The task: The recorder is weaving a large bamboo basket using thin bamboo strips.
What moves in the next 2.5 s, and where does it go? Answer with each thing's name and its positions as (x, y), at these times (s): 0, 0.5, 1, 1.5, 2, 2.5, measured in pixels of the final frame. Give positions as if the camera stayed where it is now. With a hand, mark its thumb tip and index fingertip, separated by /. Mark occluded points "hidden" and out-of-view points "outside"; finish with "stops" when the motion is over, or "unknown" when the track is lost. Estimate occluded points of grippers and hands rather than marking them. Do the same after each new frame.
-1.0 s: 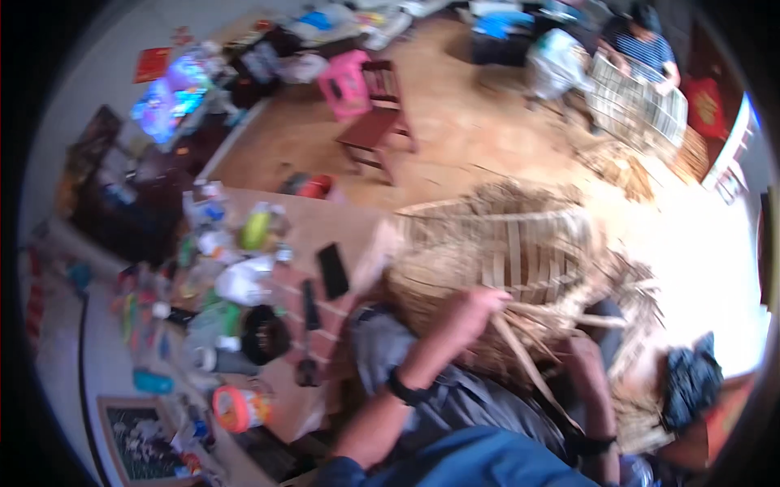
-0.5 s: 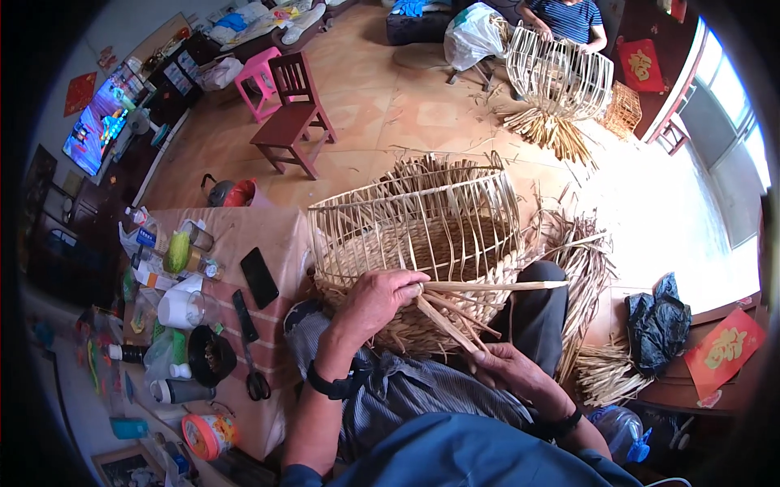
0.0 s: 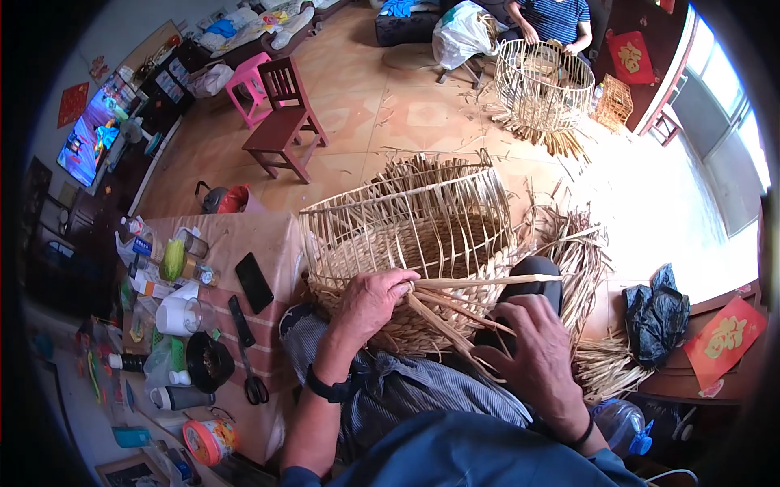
long wide tan weaving strip: (448, 332) (437, 324) (452, 330) (445, 323) (429, 328) (495, 316)
short brown weaving strip: (469, 315) (471, 309) (473, 303) (474, 297) (472, 296) hidden
left hand: (405, 288)/(412, 276) (411, 288)/(414, 274) (410, 284)/(419, 274) (405, 309)/(420, 274) (410, 313)/(418, 278) (412, 298)/(417, 283)
right hand: (483, 337)/(503, 313) (437, 322)/(454, 300) (470, 313)/(472, 303) (450, 331)/(454, 316) (442, 358)/(452, 352) (449, 296)/(458, 273)

